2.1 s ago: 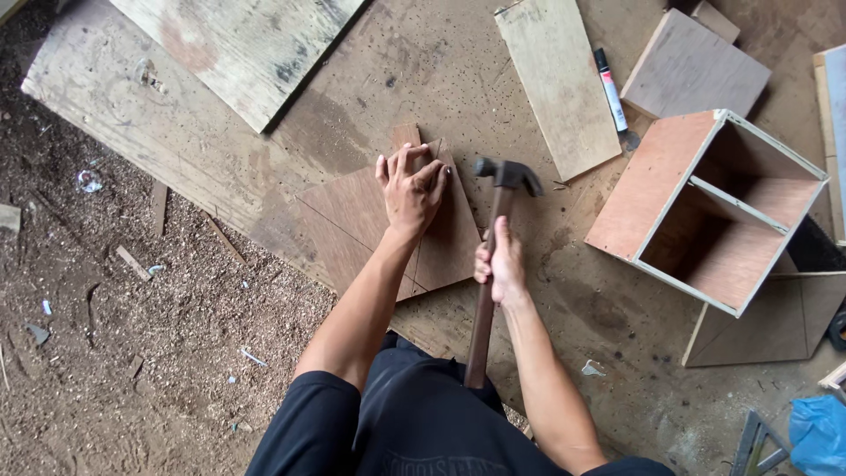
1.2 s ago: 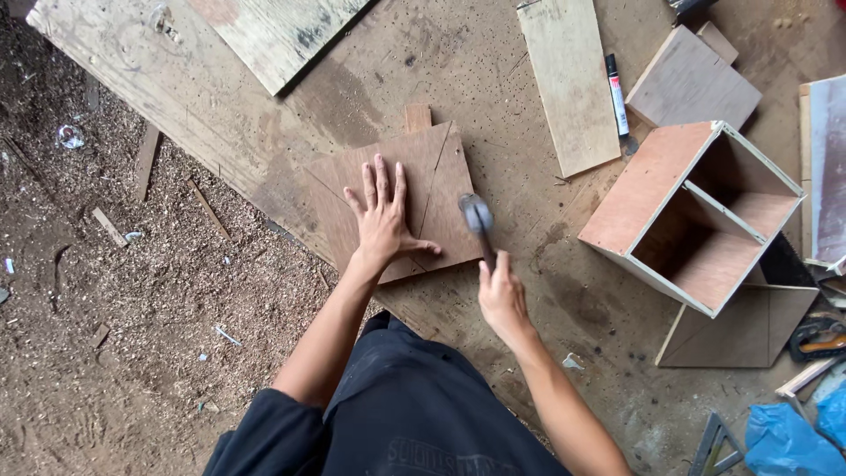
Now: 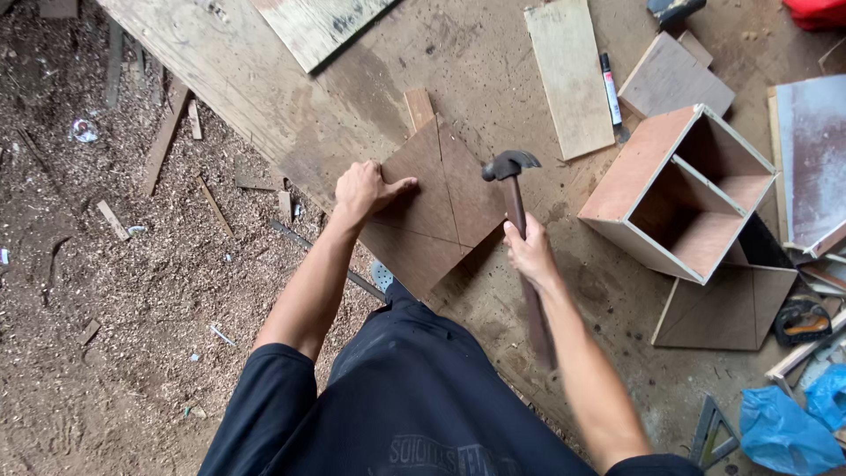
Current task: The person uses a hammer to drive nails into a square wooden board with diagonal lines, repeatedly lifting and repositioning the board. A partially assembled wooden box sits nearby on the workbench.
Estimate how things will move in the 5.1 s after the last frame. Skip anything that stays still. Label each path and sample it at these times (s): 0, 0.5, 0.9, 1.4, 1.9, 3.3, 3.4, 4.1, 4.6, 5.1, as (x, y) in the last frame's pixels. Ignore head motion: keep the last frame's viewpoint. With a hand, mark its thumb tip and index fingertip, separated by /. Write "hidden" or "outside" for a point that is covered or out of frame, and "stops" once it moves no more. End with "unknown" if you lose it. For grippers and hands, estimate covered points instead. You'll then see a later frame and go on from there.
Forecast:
claw hammer with dark wooden handle: (525, 245) (530, 238) (576, 221) (562, 232) (496, 264) (551, 279) (540, 284) (559, 284) (548, 245) (541, 230)
square plywood board with diagonal lines: (423, 209) (412, 217) (404, 224) (405, 225) (406, 224) (444, 256) (447, 266) (439, 247) (432, 235) (418, 215)
left hand: (416, 185)/(372, 190) (414, 195)/(367, 184) (407, 208)/(364, 182) (409, 208)/(371, 182) (411, 206)/(374, 184) (428, 282)/(434, 262) (437, 298)/(444, 275) (406, 206)/(382, 221) (434, 213)/(386, 218) (419, 196)/(369, 205)
right hand: (505, 226)/(505, 224) (500, 243)/(517, 226) (520, 255)/(541, 227) (505, 236)/(529, 226) (464, 264)/(489, 259) (539, 250)/(543, 260) (531, 251)/(533, 261) (550, 248)/(550, 253) (533, 225)/(538, 232) (522, 208)/(533, 199)

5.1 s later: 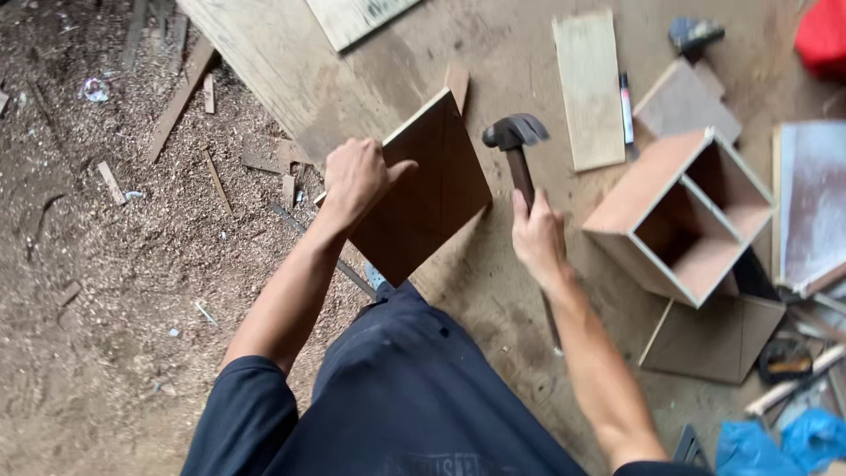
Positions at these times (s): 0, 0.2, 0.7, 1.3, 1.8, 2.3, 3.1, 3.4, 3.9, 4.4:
claw hammer with dark wooden handle: (531, 212) (522, 172) (528, 181) (510, 173) (507, 199) (539, 255) (550, 282) (583, 243) (542, 179) (512, 150)
square plywood board with diagonal lines: (412, 188) (415, 180) (414, 200) (422, 202) (417, 196) (424, 160) (418, 181) (415, 189) stops
left hand: (416, 169)/(366, 172) (420, 165)/(373, 171) (404, 173)/(363, 173) (411, 175)/(373, 187) (409, 174)/(381, 170) (422, 225)/(452, 193) (470, 225)/(473, 186) (480, 219)/(475, 179) (479, 224)/(478, 178) (477, 240)/(481, 176)
right hand: (515, 187)/(526, 182) (509, 165)/(516, 163) (518, 161)/(520, 176) (503, 150)/(502, 162) (501, 168)/(497, 179) (538, 224)/(532, 237) (548, 247)/(531, 251) (536, 246)/(542, 238) (519, 171)/(520, 194) (495, 135)/(498, 157)

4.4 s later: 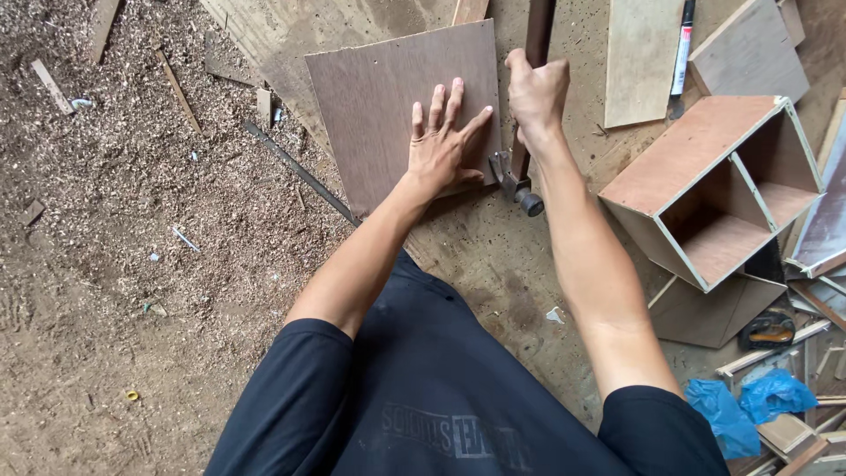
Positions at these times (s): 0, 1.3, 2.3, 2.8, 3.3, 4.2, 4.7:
claw hammer with dark wooden handle: (533, 79) (554, 57) (588, 114) (541, 96) (535, 66) (562, 98) (557, 119)
left hand: (477, 182)/(490, 107) (480, 189)/(466, 107) (475, 177)/(470, 106) (474, 174)/(469, 106) (477, 175)/(471, 106) (501, 113)/(489, 64) (498, 67)/(482, 12)
right hand: (514, 57)/(515, 87) (532, 35)/(529, 61) (571, 88)/(568, 114) (521, 86)/(520, 114) (518, 42)/(521, 76) (543, 85)/(538, 115) (536, 113)/(529, 141)

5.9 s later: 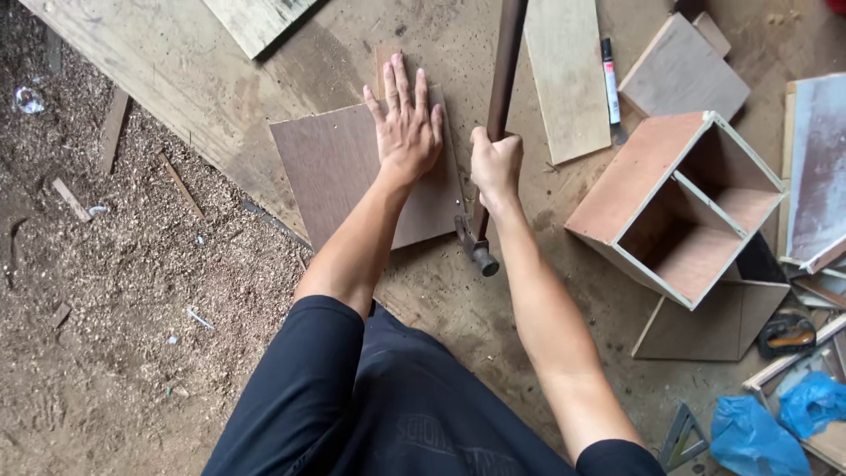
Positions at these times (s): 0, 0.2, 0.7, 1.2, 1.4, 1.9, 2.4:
claw hammer with dark wooden handle: (496, 132) (497, 121) (521, 150) (564, 196) (539, 188) (478, 107) hidden
square plywood board with diagonal lines: (371, 175) (371, 176) (369, 172) (374, 208) (404, 233) (433, 236) (444, 243)
left hand: (437, 106)/(416, 69) (436, 108)/(419, 71) (435, 109)/(418, 75) (411, 126)/(367, 106) (351, 164)/(324, 164) (363, 206)/(354, 204) (375, 225)/(364, 221)
right hand: (480, 127)/(478, 152) (482, 106)/(481, 135) (501, 148)/(492, 172) (551, 169)/(546, 191) (523, 151)/(534, 183) (472, 35)/(475, 58) unknown

